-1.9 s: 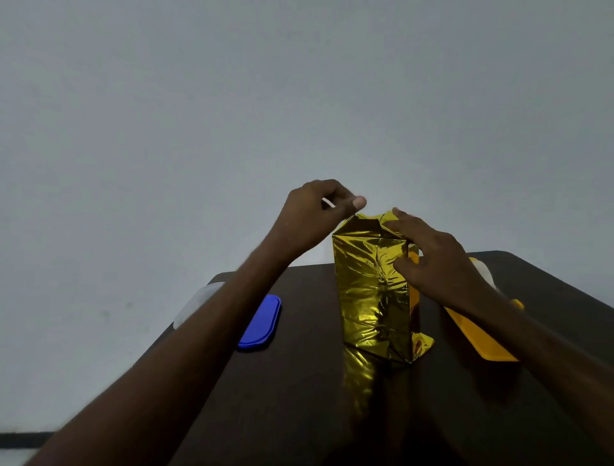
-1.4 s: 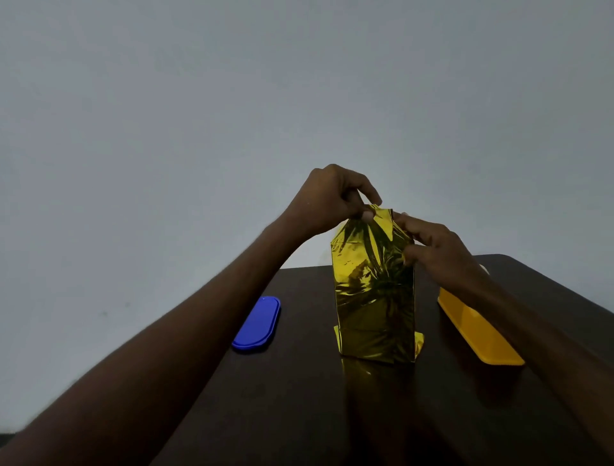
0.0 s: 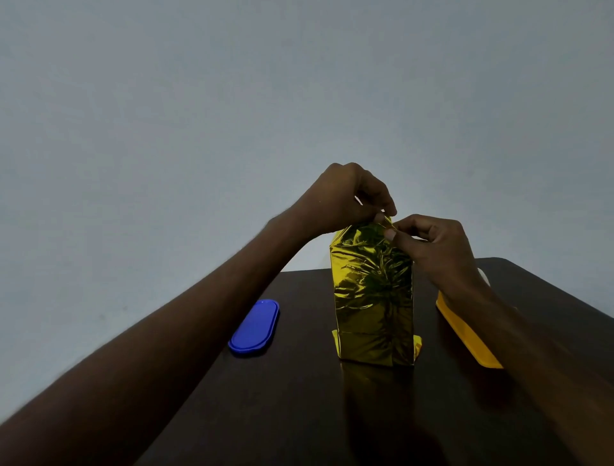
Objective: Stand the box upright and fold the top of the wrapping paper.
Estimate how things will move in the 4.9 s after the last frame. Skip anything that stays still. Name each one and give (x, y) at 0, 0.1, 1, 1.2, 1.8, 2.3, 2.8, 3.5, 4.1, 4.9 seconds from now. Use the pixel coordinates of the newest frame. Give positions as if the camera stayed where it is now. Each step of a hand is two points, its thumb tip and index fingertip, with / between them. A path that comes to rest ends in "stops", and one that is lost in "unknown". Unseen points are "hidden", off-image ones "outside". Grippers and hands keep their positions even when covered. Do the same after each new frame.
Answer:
left hand: (378, 213)/(390, 209) (381, 215)/(389, 209) (383, 210)/(380, 207) (383, 212)/(379, 209) (386, 222)/(380, 224) (385, 231)/(384, 226) (365, 207)/(346, 227) (356, 230)/(350, 234) (351, 207)/(338, 224) (350, 234)/(344, 231)
right hand: (387, 232)/(387, 231) (387, 231)/(387, 232) (395, 234)/(394, 231) (400, 229)/(397, 234) (405, 233)/(404, 226) (407, 234)/(392, 230) (404, 233)/(388, 231) stops

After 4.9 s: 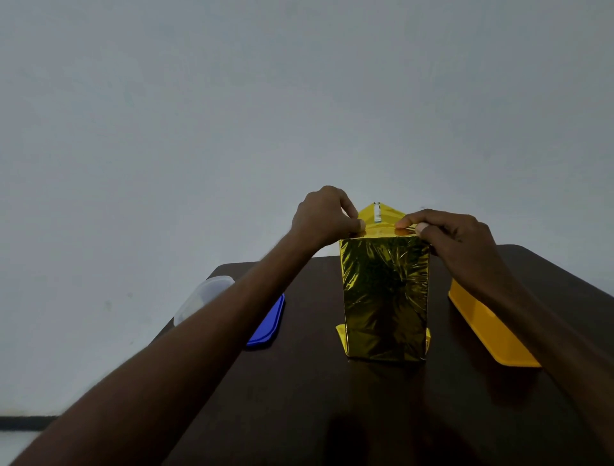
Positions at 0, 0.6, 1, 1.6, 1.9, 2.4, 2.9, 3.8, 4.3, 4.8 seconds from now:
box wrapped in gold foil paper: (385, 289) (386, 290) (386, 293) (390, 293) (391, 295) (394, 295) stops
piece of clear tape: hidden hidden hidden hidden hidden hidden (535, 313) (529, 338) (473, 231) (399, 212)
left hand: (362, 225)/(355, 221) (363, 221)/(381, 223) (404, 259)/(387, 220) (405, 256)/(384, 226) (406, 256)/(383, 227) (411, 256)/(386, 226) stops
right hand: (421, 225)/(401, 226) (421, 224)/(400, 226) (421, 221)/(400, 223) (497, 268)/(506, 276) (507, 288)/(531, 290) (522, 285)/(529, 290) (541, 310)/(538, 329) (535, 337)/(529, 345) (471, 229)/(472, 245) (395, 212)/(410, 219)

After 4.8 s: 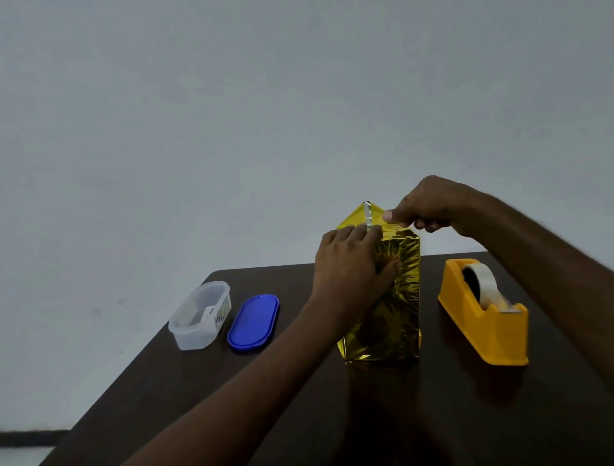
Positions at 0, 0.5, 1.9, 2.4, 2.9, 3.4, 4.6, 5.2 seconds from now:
piece of clear tape: hidden hidden hidden hidden (511, 309) (510, 317) (505, 337) (403, 202)
right hand: (384, 217)/(398, 224) (387, 226)/(418, 235) (494, 290)/(511, 295) (498, 302)/(506, 301) (517, 309)/(514, 319) (508, 321)/(512, 327) (497, 337)/(498, 342) (402, 199)/(407, 203)

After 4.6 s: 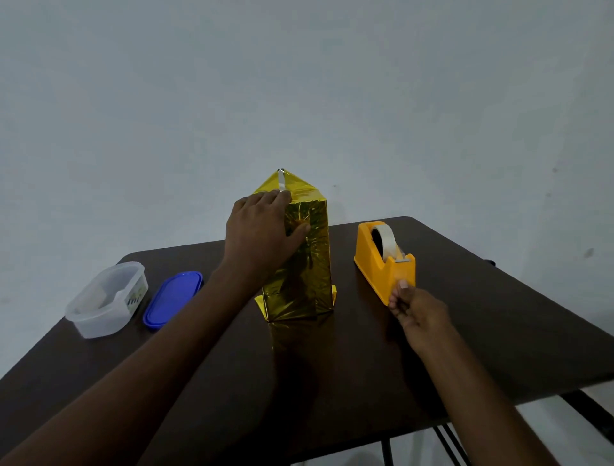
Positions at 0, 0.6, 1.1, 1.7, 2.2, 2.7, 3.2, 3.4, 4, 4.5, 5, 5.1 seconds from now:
piece of clear tape: (401, 282) (309, 163) (265, 184) (268, 196) (271, 196) (266, 195) (264, 196) (266, 194) hidden hidden hidden hidden
left hand: (308, 225)/(285, 198) (308, 222)/(286, 191) (304, 222)/(282, 187) (303, 221)/(281, 189) (303, 223)/(283, 188) (306, 226)/(286, 190) (308, 228)/(286, 190) (306, 227)/(285, 189) (309, 228)/(282, 184) (268, 182)/(250, 180) (264, 196)/(248, 178) (266, 192)/(252, 173)
right hand: (396, 283)/(396, 286) (308, 160)/(313, 164) (263, 185)/(269, 181) (263, 201)/(266, 180) (267, 198)/(260, 185) (267, 200)/(271, 200) (263, 204)/(271, 204) (262, 201)/(267, 198) (272, 162)/(281, 161) (285, 200)/(282, 187) (297, 197)/(291, 197) (275, 203)/(296, 199)

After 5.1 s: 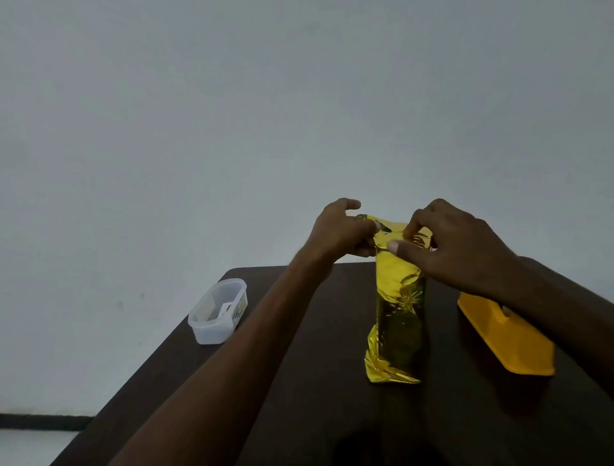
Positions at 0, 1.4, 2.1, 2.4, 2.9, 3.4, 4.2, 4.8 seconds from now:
left hand: (374, 228)/(358, 207) (401, 218)/(399, 219) (401, 229)/(402, 224) (392, 228)/(395, 224) (405, 247)/(396, 231) (412, 253)/(395, 226) stops
right hand: (388, 242)/(407, 237) (425, 234)/(409, 236) (430, 232)/(413, 234) (434, 232)/(410, 232) (433, 228)/(411, 230) (477, 241)/(467, 248) (528, 304)/(542, 307) (542, 320)/(540, 330)

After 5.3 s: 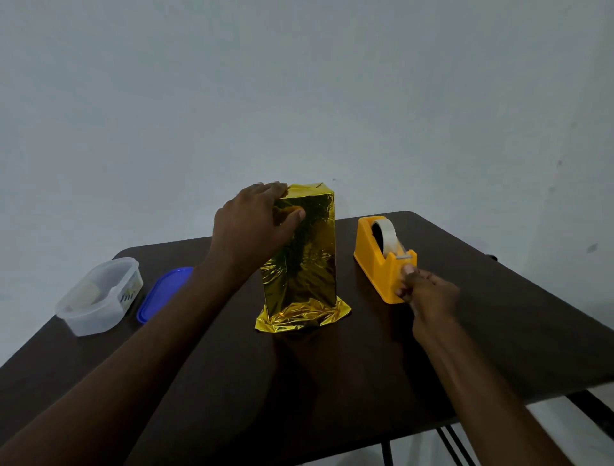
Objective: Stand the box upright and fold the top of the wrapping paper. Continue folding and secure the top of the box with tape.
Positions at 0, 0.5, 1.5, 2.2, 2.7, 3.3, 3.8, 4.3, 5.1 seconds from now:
box wrapped in gold foil paper: (300, 258) (303, 259) (298, 258) (299, 257) (300, 259) (298, 260) (297, 257) (295, 250) (259, 243)
piece of clear tape: (407, 266) (359, 189) (283, 184) (298, 187) hidden hidden hidden hidden hidden
left hand: (302, 208)/(283, 183) (304, 210)/(286, 184) (298, 212)/(268, 181) (301, 211)/(271, 188) (287, 191)/(273, 200) (266, 194)/(270, 196) (245, 167)/(262, 185) (290, 282)/(273, 244) (273, 178)/(270, 138)
right hand: (404, 269)/(405, 273) (360, 191)/(360, 193) (274, 178)/(278, 178) (294, 181)/(321, 183) (286, 184)/(301, 197) (290, 182)/(300, 192) (329, 154)/(318, 173) (309, 240)/(317, 241) (264, 254)/(281, 226)

